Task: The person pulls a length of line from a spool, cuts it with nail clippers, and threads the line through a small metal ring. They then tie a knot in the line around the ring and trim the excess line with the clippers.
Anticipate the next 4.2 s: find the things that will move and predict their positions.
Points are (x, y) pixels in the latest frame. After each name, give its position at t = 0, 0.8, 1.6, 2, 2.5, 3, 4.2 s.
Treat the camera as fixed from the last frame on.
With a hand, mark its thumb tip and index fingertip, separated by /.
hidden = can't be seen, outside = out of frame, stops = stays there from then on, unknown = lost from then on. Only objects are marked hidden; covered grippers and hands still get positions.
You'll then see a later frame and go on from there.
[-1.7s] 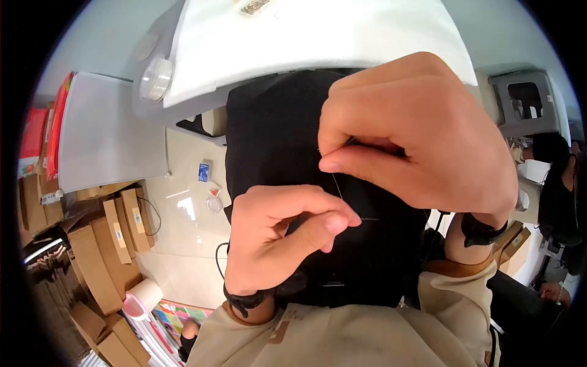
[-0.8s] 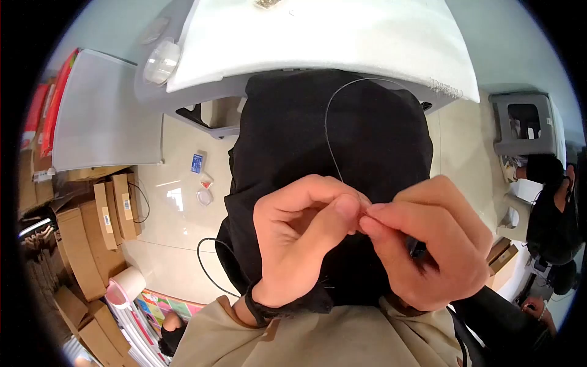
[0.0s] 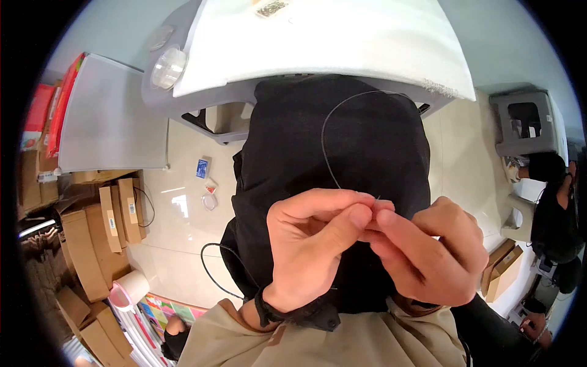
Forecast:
thin clear fishing line: (323, 133) (359, 140) (313, 140) (317, 135) (321, 115) (428, 144) (389, 118)
left hand: (356, 212)/(368, 198) (368, 239)/(373, 231) (354, 227)/(358, 219) (362, 226)/(363, 208) (364, 218)/(365, 208) (366, 201)/(375, 176) (376, 209)/(354, 181)
right hand: (382, 236)/(396, 221) (407, 239)/(404, 230) (396, 231)/(392, 214) (395, 226)/(393, 211) (413, 220)/(413, 197) (437, 220)/(430, 221) (387, 184)/(388, 179)

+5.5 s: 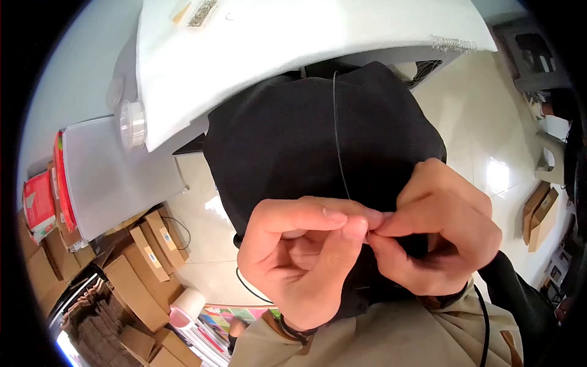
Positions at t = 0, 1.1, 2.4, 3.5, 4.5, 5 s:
thin clear fishing line: (337, 138) (393, 189) (336, 202) (287, 216) (258, 197) (266, 161)
left hand: (354, 221)/(327, 215) (386, 273)/(359, 257) (367, 296)/(316, 241) (346, 307)/(293, 250) (360, 309)/(291, 268) (332, 307)/(294, 246)
right hand: (380, 236)/(390, 224) (415, 280)/(424, 258) (402, 262)/(403, 270) (399, 309)/(386, 280) (387, 315)/(393, 307) (334, 289)/(360, 291)

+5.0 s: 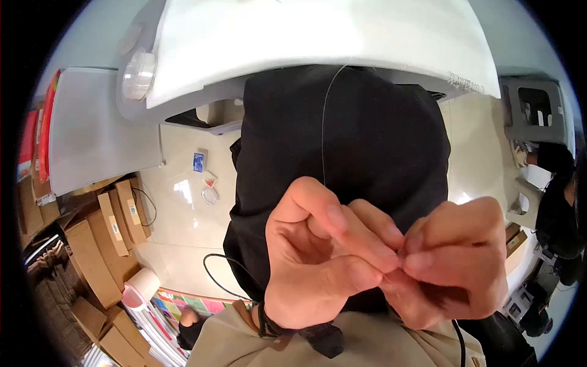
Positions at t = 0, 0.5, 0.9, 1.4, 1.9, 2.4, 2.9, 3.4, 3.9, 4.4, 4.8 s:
thin clear fishing line: (323, 128) (301, 128) (321, 133) (314, 160) (280, 150) (279, 148) (283, 141) (260, 159) (281, 140) (223, 184) (217, 157)
left hand: (364, 280)/(329, 217) (369, 254)/(324, 191) (358, 268)/(341, 170) (342, 279)/(333, 202) (311, 287)/(295, 191) (333, 233)/(317, 175) (315, 235)/(309, 202) (337, 244)/(301, 212) (361, 241)/(321, 213) outside outside
right hand: (357, 266)/(401, 258) (385, 252)/(402, 227) (386, 271)/(402, 244) (395, 277)/(410, 269) (393, 296)/(408, 287) (394, 288)/(403, 281) (392, 274)/(391, 266) (379, 293)/(385, 251) (377, 299)/(392, 294) outside outside

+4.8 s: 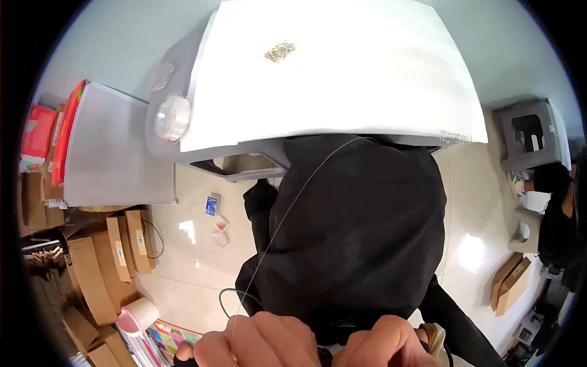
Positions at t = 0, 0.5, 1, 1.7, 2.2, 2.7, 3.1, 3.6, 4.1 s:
thin clear fishing line: (286, 213) (273, 235) (250, 245) (227, 223) (233, 215) (222, 236) (231, 242) (254, 292) (248, 273)
left hand: outside outside outside (279, 357)/(249, 334) (271, 348)/(249, 322) (299, 361)/(255, 341) outside/(259, 344) outside outside/(274, 359)
right hand: outside outside (307, 61)/(303, 53) (310, 65)/(311, 64) (311, 69)/(309, 65) (309, 71)/(316, 68) (380, 160)/(394, 157) outside outside

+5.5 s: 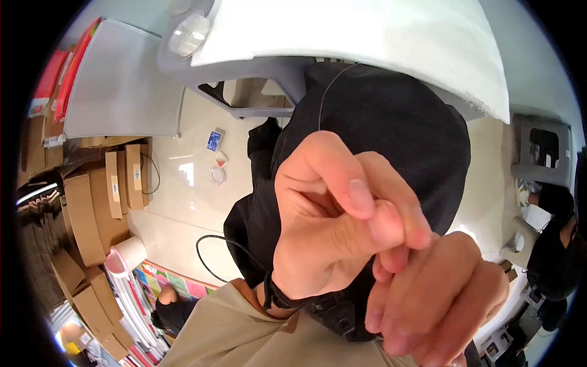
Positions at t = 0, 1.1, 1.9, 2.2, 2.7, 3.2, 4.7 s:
thin clear fishing line: (323, 99) (347, 171) (357, 120) (368, 80) (350, 101) (350, 121) hidden
small metal fishing hook: hidden outside (453, 347) (457, 331) outside hidden hidden
left hand: (372, 219)/(348, 191) (363, 201)/(330, 110) (419, 353)/(414, 352) (477, 312)/(455, 301) outside/(398, 360) (452, 363)/(416, 364) outside
right hand: outside/(439, 341) outside/(427, 331) (441, 344)/(435, 322) (465, 333)/(441, 305) outside/(441, 297) outside/(453, 300) (406, 354)/(430, 310)

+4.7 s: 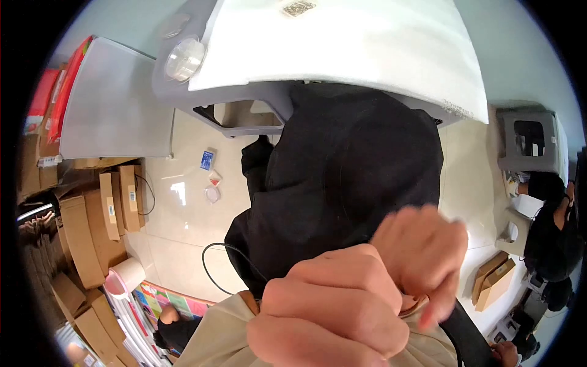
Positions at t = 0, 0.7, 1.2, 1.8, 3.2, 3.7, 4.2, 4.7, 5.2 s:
thin clear fishing line: hidden hidden hidden hidden (424, 266) (444, 206) (446, 175) (412, 168) (411, 164)
small metal fishing hook: hidden hidden hidden hidden (436, 326) (425, 301) (414, 275) (402, 251) (408, 241)
left hand: outside (431, 339)/(419, 337) (459, 279)/(448, 297) (444, 296)/(421, 293) (417, 348)/(411, 350) (409, 231)/(416, 217) (395, 242)/(412, 233) (393, 232)/(396, 226) (393, 228)/(403, 216)
right hand: (405, 326)/(420, 290) (409, 334)/(422, 295) (443, 290)/(453, 270) (448, 239)/(451, 233) (444, 278)/(447, 266) (436, 227)/(466, 218) (432, 246)/(446, 216) (467, 103)/(466, 62) (425, 226)/(447, 192)

